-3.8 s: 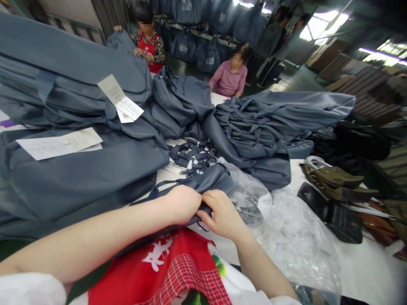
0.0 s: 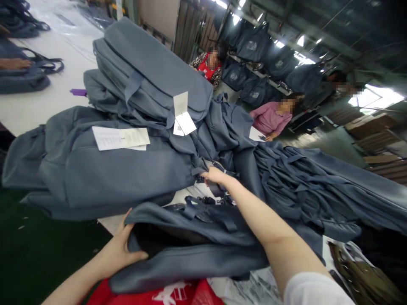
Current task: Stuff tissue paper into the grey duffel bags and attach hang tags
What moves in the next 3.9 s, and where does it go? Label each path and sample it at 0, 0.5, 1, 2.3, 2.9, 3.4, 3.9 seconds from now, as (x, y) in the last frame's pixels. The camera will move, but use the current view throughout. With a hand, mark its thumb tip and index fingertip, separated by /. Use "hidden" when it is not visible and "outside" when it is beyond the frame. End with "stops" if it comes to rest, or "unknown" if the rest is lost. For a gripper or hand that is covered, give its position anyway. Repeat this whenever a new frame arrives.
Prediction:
grey duffel bag: (191, 244) (182, 241) (179, 250) (183, 250) (180, 251) (185, 242) (185, 245)
grey shoulder strap with clips: (205, 172) (111, 250) (127, 241) hidden hidden hidden hidden
left hand: (143, 249)/(140, 215) (137, 243)/(134, 232) (118, 247)/(119, 243) (118, 238)/(116, 251) (96, 231)/(105, 233) (111, 242)/(115, 242) (103, 245)/(107, 242)
right hand: (200, 175)/(203, 179) (121, 244)/(129, 247) (146, 250)/(141, 246) (120, 247)/(123, 245) (118, 245)/(128, 249) (117, 244)/(125, 244) (127, 244)/(126, 242)

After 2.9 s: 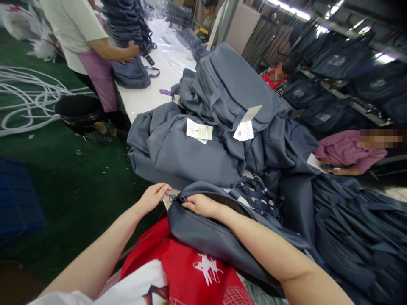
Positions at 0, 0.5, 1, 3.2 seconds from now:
grey duffel bag: (226, 233) (228, 229) (228, 231) (251, 246)
left hand: (171, 188)/(172, 193) (174, 201)/(174, 203) (172, 199)/(172, 199) (258, 247)/(249, 246)
right hand: (182, 205)/(186, 211) (180, 204)/(182, 207) (185, 207)/(183, 206) (267, 294)/(267, 271)

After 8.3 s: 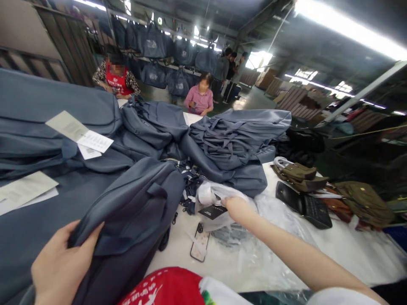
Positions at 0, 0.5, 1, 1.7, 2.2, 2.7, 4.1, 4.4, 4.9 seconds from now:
grey duffel bag: hidden (120, 232) (120, 231) (117, 224) stops
bundle of paper hang tags: (210, 203) (197, 186) (194, 204) (192, 210) stops
black and white hang tag set: hidden hidden hidden (189, 226) (167, 236) (148, 256) (133, 272) (155, 269) (155, 261)
right hand: (227, 206)/(221, 208) (203, 189)/(204, 182) (209, 203)/(210, 203) (205, 223)/(199, 218) (205, 219)/(202, 215) (168, 239)/(156, 234) (168, 217)/(170, 218) (163, 222)/(164, 221) (163, 226)/(163, 230)

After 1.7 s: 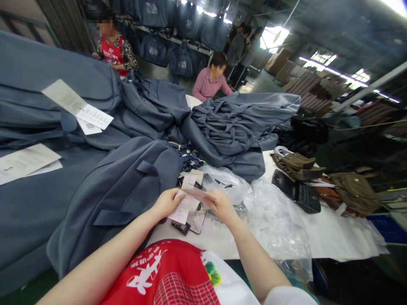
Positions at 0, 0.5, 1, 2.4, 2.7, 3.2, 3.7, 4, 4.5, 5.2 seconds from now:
black and white hang tag set: (189, 202) (168, 209) (152, 222) (138, 232) (158, 231) (158, 225) (150, 228) (145, 230) (147, 233) (140, 243)
left hand: (185, 195)/(185, 198) (172, 197)/(171, 192) (160, 209)/(164, 199) (146, 212)/(156, 207) (154, 215)/(164, 213) (160, 202)/(163, 202) (162, 215)/(160, 215) (158, 219)/(157, 217) (159, 223)/(160, 222) (150, 224)/(153, 209)
right hand: (205, 199)/(199, 195) (204, 197)/(202, 193) (170, 209)/(159, 205) (170, 191)/(171, 192) (165, 193)/(167, 193) (166, 197)/(165, 200) (178, 186)/(180, 189) (169, 197)/(173, 198) (170, 211)/(168, 210) (175, 185)/(164, 185)

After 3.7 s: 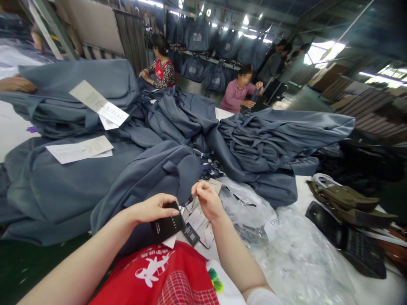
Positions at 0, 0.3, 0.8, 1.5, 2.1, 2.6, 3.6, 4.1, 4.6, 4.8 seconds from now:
grey duffel bag: (148, 186) (148, 186) (148, 186) (148, 186) (148, 186) (147, 191) (141, 198) (142, 194) stops
black and white hang tag set: (168, 223) (163, 223) (163, 227) (157, 233) (123, 246) (59, 248) (103, 225) (124, 209) (120, 216) (117, 218)
left hand: (179, 213)/(177, 214) (175, 216)/(174, 215) (175, 220)/(176, 221) (167, 219)/(173, 206) (135, 216)/(136, 219) (81, 208)/(83, 215) (126, 200)/(127, 199) (115, 192)/(121, 193) stops
right hand: (198, 190)/(199, 194) (188, 199)/(191, 201) (187, 212)/(184, 211) (195, 189)/(186, 186) (148, 185)/(139, 173) (150, 191)/(146, 194) (136, 193)/(144, 192) (135, 198)/(147, 201) (126, 214)/(138, 218) (123, 222)/(136, 222)

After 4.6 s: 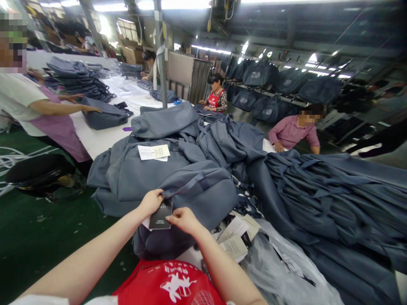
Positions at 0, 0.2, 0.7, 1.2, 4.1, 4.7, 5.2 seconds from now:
black and white hang tag set: (161, 216) (159, 217) (162, 215) (173, 211) hidden hidden hidden
grey duffel bag: hidden hidden hidden hidden outside (398, 181) (288, 203)
right hand: (167, 217)/(173, 225) (162, 222)/(171, 228) (160, 256)/(158, 224) (182, 216)/(176, 213) (364, 203)/(364, 194) outside/(406, 194) (292, 200)/(288, 198)

